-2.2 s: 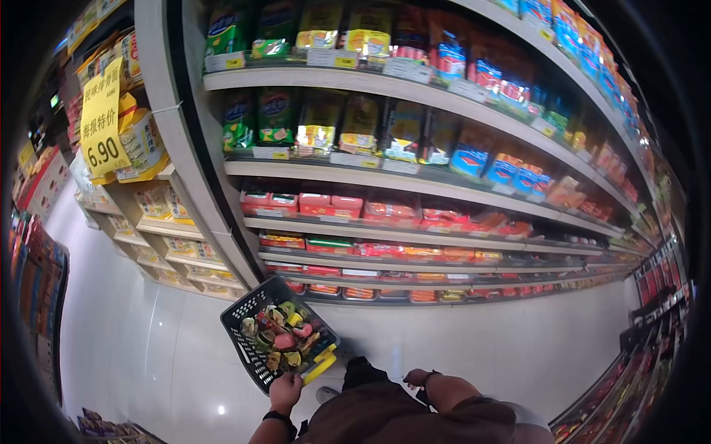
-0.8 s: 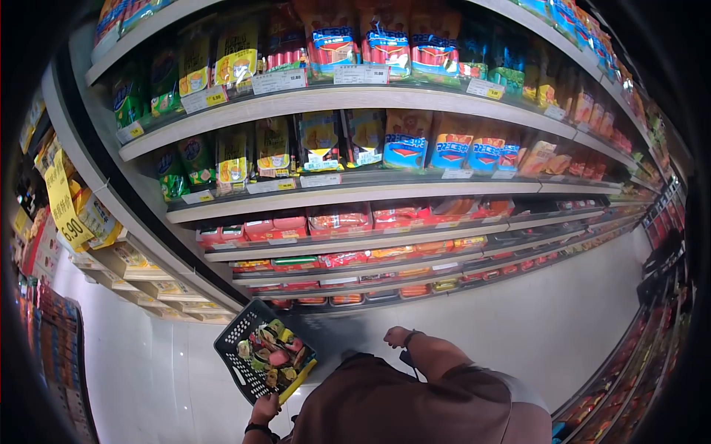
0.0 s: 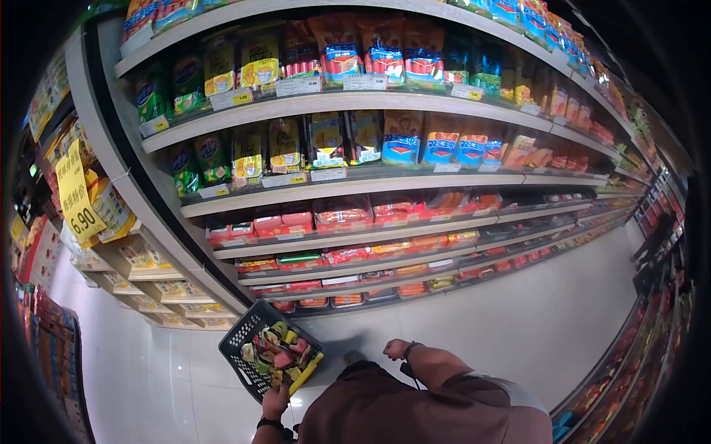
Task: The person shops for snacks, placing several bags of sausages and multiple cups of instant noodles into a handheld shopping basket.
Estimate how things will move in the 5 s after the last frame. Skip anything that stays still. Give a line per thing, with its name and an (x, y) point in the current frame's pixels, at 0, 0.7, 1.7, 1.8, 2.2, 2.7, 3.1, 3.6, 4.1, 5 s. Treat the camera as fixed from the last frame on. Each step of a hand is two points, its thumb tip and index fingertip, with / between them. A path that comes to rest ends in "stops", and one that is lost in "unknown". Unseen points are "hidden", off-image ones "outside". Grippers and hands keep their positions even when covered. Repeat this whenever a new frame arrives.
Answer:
black shopping basket with yellow handle: (271, 349) (267, 359) (272, 364) (272, 364) (271, 359) (270, 348) (267, 343) (266, 341) (264, 341) (257, 349)
left hand: (282, 386)/(284, 394) (282, 386)/(286, 393) (291, 395)/(294, 404) (292, 396)/(293, 404) (291, 395)/(293, 402) (290, 394)/(290, 400) (288, 393)/(289, 398) stops
right hand: (383, 353)/(384, 355) (389, 376)/(390, 376) (385, 372)/(387, 372) (386, 372)/(388, 374) (369, 323)/(370, 327) (283, 232)/(279, 221) (267, 221)/(263, 213) (263, 215)/(260, 209) (261, 211)/(258, 206) (265, 298)/(255, 286)

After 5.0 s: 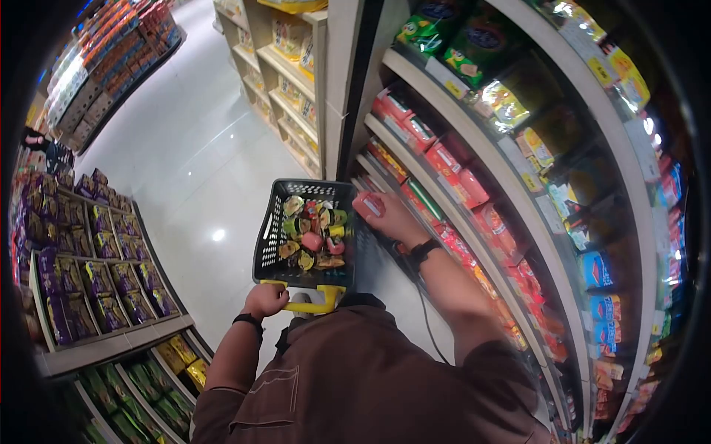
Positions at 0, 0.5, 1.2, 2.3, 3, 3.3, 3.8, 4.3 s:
black shopping basket with yellow handle: (308, 235) (303, 226) (311, 229) (309, 232) (304, 232) (303, 230) (302, 223) (300, 221)
short pink sausage pack: (369, 205) (345, 263) (323, 246) stops
short pink sausage pack: (473, 186) (473, 186) (473, 186) (468, 180) (454, 174) (377, 215) (339, 249) (332, 248)
right hand: (371, 218)/(375, 194) (341, 261)/(347, 258) (346, 265)/(348, 263) (466, 188)/(474, 189) (455, 186)/(467, 165) (376, 226)/(383, 205) (338, 253)/(344, 249) (336, 253)/(337, 244)

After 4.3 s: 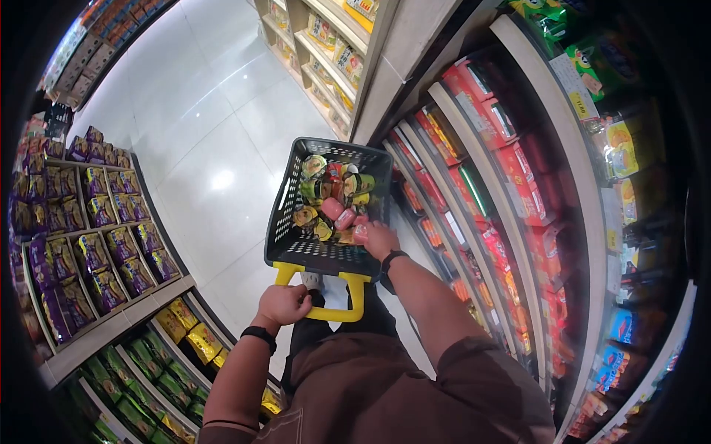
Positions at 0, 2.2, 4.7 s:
black shopping basket with yellow handle: (331, 208) (350, 328) (371, 430)
left hand: (308, 297)/(300, 299) (326, 345)/(319, 327) (317, 436)/(320, 422)
right hand: (367, 241)/(369, 229) (326, 410)/(323, 408) (318, 430)/(314, 425)

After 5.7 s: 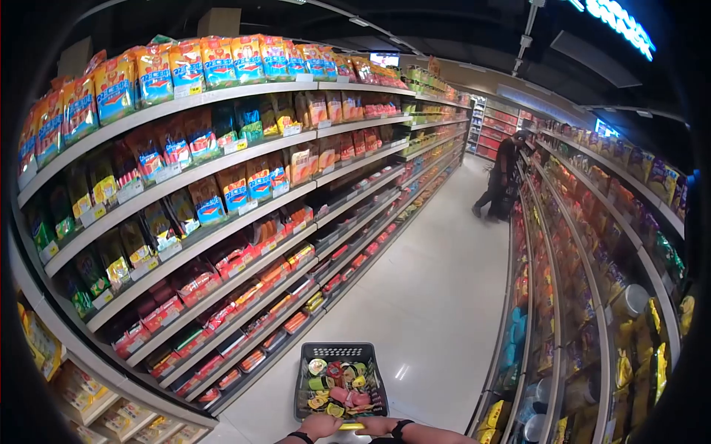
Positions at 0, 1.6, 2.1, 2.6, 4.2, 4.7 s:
black shopping basket with yellow handle: (340, 383) hidden hidden (383, 317) (378, 294) (383, 287)

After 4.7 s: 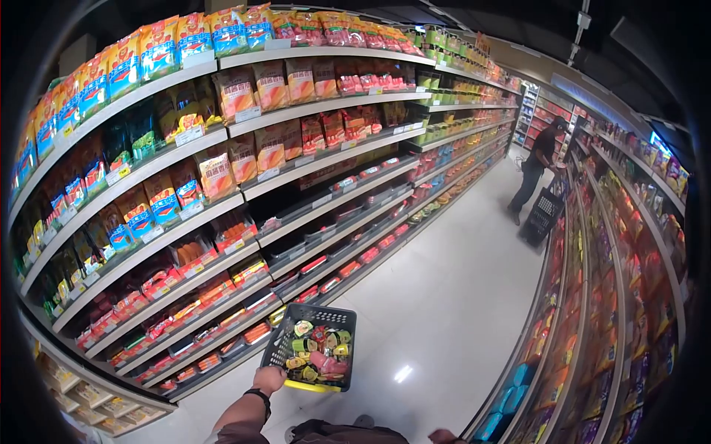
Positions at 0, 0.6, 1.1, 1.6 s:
black shopping basket with yellow handle: (312, 349) (315, 342) (314, 321) (315, 308)
left hand: (282, 373)/(280, 377) (291, 362)/(286, 367) (289, 357)/(287, 365) (292, 347)/(289, 356)
right hand: (422, 431)/(424, 431) (432, 415)/(429, 415) (427, 349)/(427, 353) (440, 337)/(439, 341)

